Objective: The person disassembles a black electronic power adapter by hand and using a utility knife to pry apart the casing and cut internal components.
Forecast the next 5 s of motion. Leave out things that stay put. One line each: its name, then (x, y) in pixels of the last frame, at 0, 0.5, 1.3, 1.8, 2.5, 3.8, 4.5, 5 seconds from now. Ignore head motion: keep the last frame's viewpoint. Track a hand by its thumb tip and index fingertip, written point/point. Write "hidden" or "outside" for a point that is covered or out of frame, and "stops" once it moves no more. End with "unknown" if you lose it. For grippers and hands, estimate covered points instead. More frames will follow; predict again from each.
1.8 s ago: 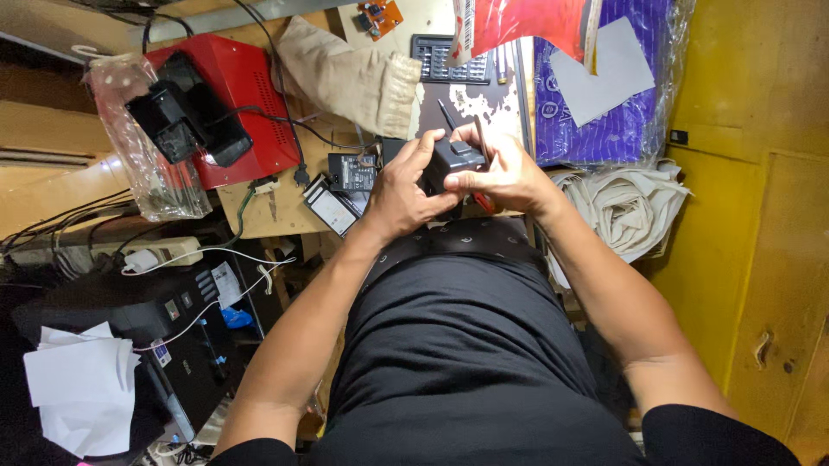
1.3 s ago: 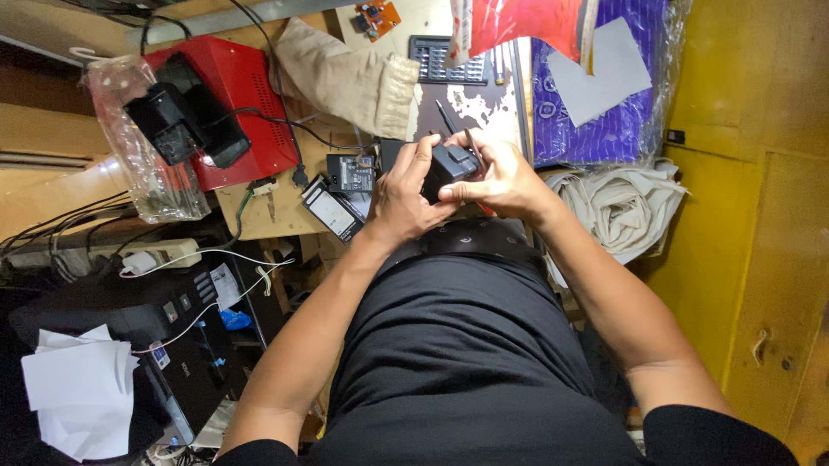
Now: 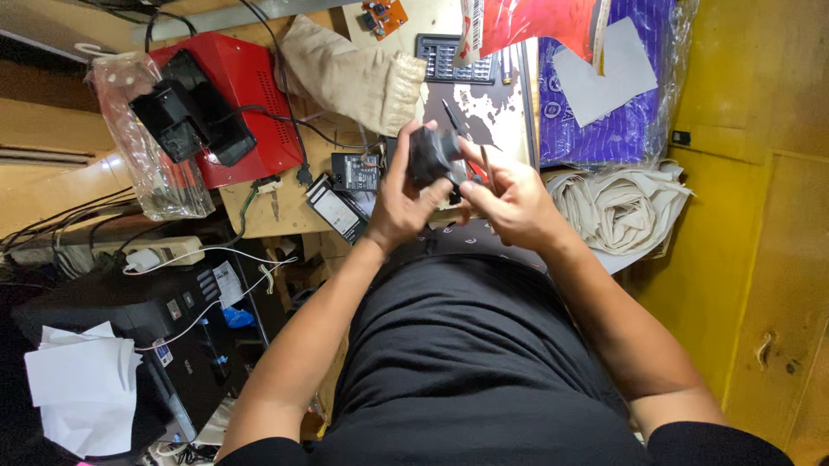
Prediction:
black power adapter: (435, 157) (420, 185) (439, 200) (447, 206) (457, 193) (437, 180) (440, 189) (444, 146)
thin metal prying tool with amber handle: (490, 175) (502, 186) hidden hidden (491, 197) (464, 196) (466, 199) (470, 155)
left hand: (447, 185)/(422, 127) (392, 161)/(452, 155) (434, 212)/(455, 175) (448, 222)/(458, 187) (457, 217)/(451, 174) (456, 202)/(419, 156) (457, 205)/(417, 157) (462, 165)/(427, 117)
right hand: (460, 185)/(450, 138) (467, 177)/(454, 155) (453, 221)/(457, 166) (460, 218)/(457, 179) (456, 240)/(454, 181) (466, 203)/(468, 204) (472, 207)/(467, 199) (474, 159)/(472, 156)

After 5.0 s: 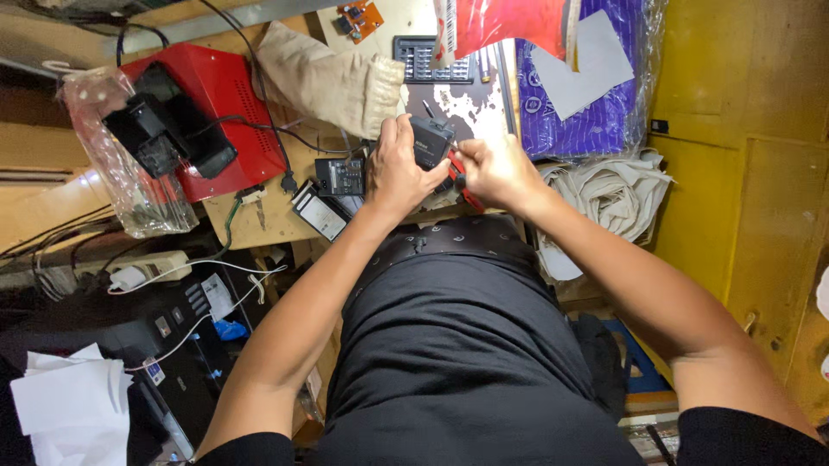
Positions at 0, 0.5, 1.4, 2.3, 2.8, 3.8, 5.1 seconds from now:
black power adapter: (429, 142) (423, 140) (423, 137) (412, 125) (440, 146) (448, 175) (432, 172)
thin metal prying tool with amber handle: (455, 150) (449, 144) (448, 144) (462, 161) (490, 126) (500, 157) (450, 159)
left hand: (447, 161)/(410, 114) (440, 156)/(401, 114) (443, 156)/(399, 106) (427, 146)/(396, 101) (447, 183)/(430, 119) (446, 206)/(432, 138) (427, 192)/(424, 130)
right hand: (459, 154)/(457, 152) (453, 146)/(458, 149) (450, 141)/(451, 156) (469, 178)/(462, 151) (449, 178)/(479, 135) (463, 205)/(471, 155) (477, 175)/(459, 155)

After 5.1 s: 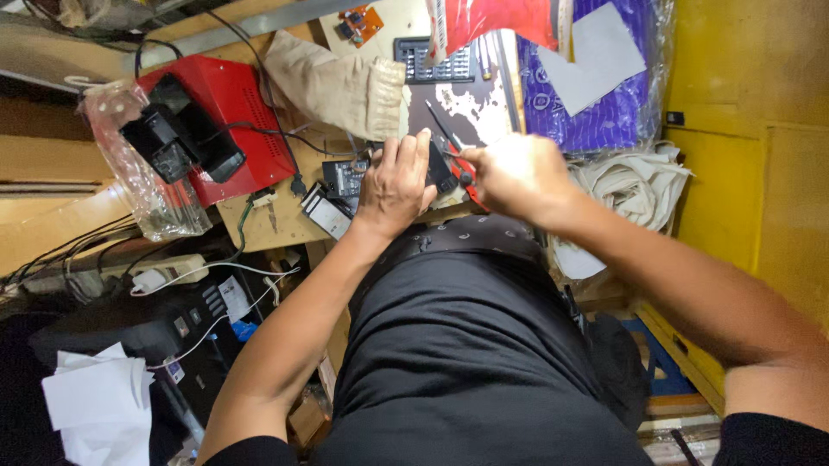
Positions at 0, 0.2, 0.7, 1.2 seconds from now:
left hand: (431, 189)/(426, 127) (429, 189)/(423, 127) (424, 186)/(413, 129) (421, 192)/(413, 138)

